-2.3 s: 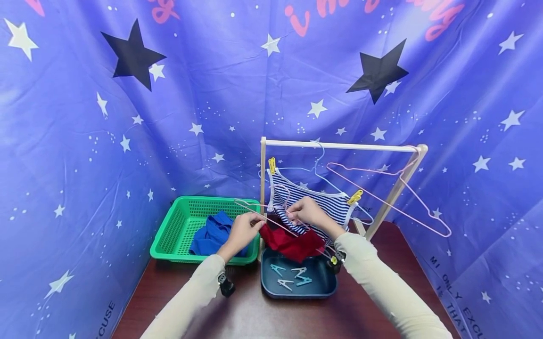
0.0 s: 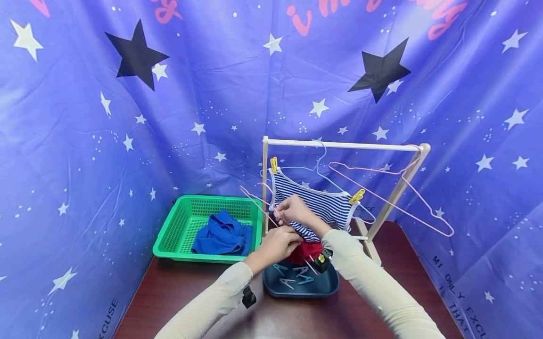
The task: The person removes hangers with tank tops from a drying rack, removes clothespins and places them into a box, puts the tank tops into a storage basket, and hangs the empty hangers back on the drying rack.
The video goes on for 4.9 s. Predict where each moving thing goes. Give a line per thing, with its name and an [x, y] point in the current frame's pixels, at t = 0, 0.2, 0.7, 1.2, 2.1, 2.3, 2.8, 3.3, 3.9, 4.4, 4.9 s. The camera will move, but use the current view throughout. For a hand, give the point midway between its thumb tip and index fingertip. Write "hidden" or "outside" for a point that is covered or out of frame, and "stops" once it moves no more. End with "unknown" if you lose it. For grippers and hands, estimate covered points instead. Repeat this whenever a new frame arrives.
red tank top: [306, 251] [306, 251] [303, 251] [303, 251] [303, 253] [303, 253] [293, 249] [289, 237] [285, 225] [282, 222] [278, 220]
pink wire hanger: [278, 221] [278, 221] [278, 221] [277, 221] [272, 200] [277, 208] [288, 225] [292, 229] [295, 230] stops
left hand: [309, 243] [309, 244] [303, 245] [302, 247] [298, 262] [297, 255] [288, 233] [281, 216] [277, 200] [274, 192] [268, 188]
right hand: [283, 215] [283, 215] [283, 215] [284, 215] [284, 200] [287, 205] [296, 219] [299, 224] [301, 225] stops

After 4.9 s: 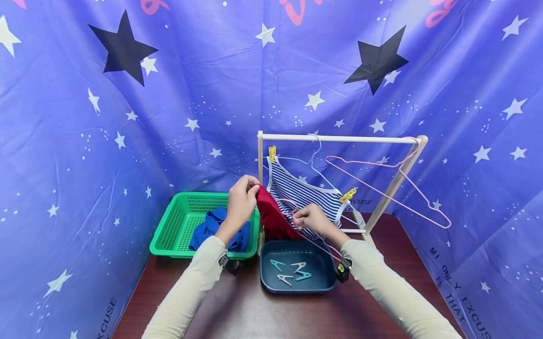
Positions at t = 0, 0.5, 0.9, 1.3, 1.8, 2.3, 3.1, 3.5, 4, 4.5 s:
red tank top: [274, 217] [272, 217] [276, 214] [278, 206] [271, 196] [262, 186] [257, 176] [248, 168] [237, 159] hidden
left hand: [264, 185] [262, 186] [270, 179] [279, 162] [265, 142] [253, 126] [243, 99] [227, 78] [208, 55] unknown

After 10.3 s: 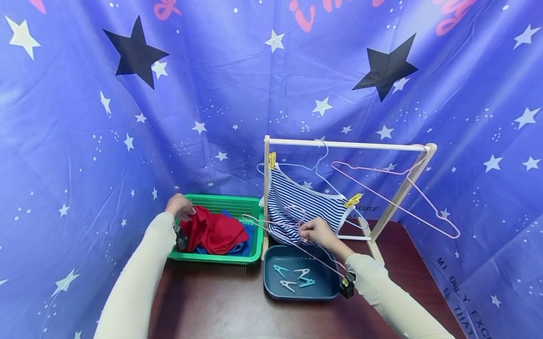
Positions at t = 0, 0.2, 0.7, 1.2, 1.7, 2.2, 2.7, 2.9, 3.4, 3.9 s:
pink wire hanger: [300, 235] [299, 235] [299, 235] [298, 235] [298, 234] [297, 235] [298, 234] [297, 230] [305, 203] [342, 174]
left hand: [199, 213] [202, 217] [212, 223] [224, 228] [229, 233] [230, 235] [230, 225] [237, 222] [262, 232] [267, 238]
right hand: [307, 235] [306, 234] [306, 234] [305, 234] [305, 234] [304, 234] [305, 233] [306, 228] [317, 204] [356, 175]

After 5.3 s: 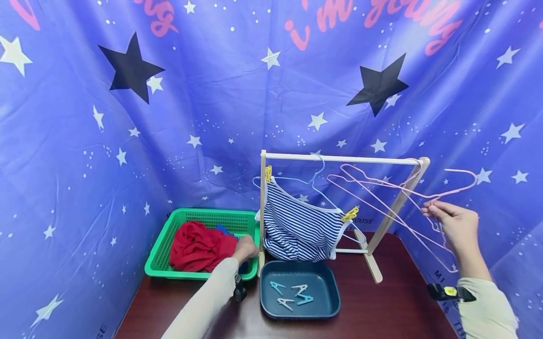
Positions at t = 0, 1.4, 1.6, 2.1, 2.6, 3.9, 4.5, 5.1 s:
pink wire hanger: [416, 207] [392, 196] [391, 195] [391, 195] [393, 194] [393, 199] stops
right hand: [436, 204] [402, 195] [401, 194] [402, 193] [401, 175] [319, 186] [316, 186] [323, 177]

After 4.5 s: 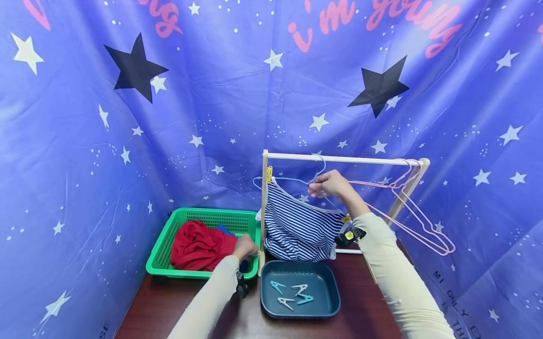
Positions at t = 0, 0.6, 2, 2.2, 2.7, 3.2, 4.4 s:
light blue wire hanger: [311, 185] [317, 177] [332, 208] [327, 211] [322, 216] [318, 218] [317, 221]
navy and white striped tank top: [300, 227] [304, 222] [318, 242] [316, 244] [313, 247] stops
right hand: [317, 186] [324, 178] [341, 208] [336, 211] [329, 216] [326, 219] [326, 222]

